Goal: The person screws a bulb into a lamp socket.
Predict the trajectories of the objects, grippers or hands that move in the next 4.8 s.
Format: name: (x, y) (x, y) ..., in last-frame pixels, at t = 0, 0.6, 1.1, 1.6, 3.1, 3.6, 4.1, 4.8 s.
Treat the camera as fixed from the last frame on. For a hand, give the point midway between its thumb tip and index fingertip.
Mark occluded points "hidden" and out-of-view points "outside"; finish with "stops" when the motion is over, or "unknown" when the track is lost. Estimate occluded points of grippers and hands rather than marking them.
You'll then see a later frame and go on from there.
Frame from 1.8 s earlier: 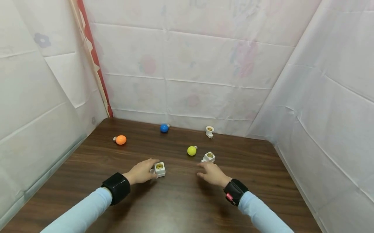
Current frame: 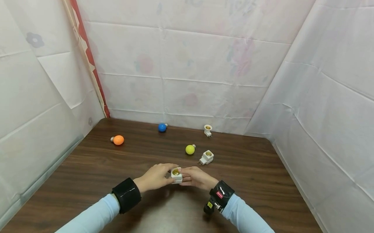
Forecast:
yellow light bulb: (190, 150) (190, 150) (190, 150) (190, 150) hidden (189, 148) (185, 148) (182, 163)
left hand: (171, 174) (166, 172) (165, 172) (163, 173) (163, 176) (164, 176) (165, 173) (169, 172)
right hand: (172, 173) (173, 171) (172, 170) (174, 165) (185, 153) (182, 149) (179, 147) (175, 163)

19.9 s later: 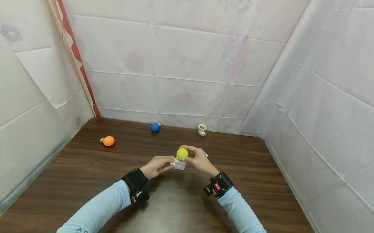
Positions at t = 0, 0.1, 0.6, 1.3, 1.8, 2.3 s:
white square lamp socket: (180, 164) (179, 164) (179, 163) (176, 168) (175, 173) (174, 171)
yellow light bulb: (182, 154) (182, 154) (182, 153) (179, 159) (177, 164) (176, 162)
left hand: (169, 160) (168, 160) (169, 159) (166, 163) (164, 172) (164, 171)
right hand: (176, 153) (176, 153) (176, 152) (173, 163) (171, 170) (171, 167)

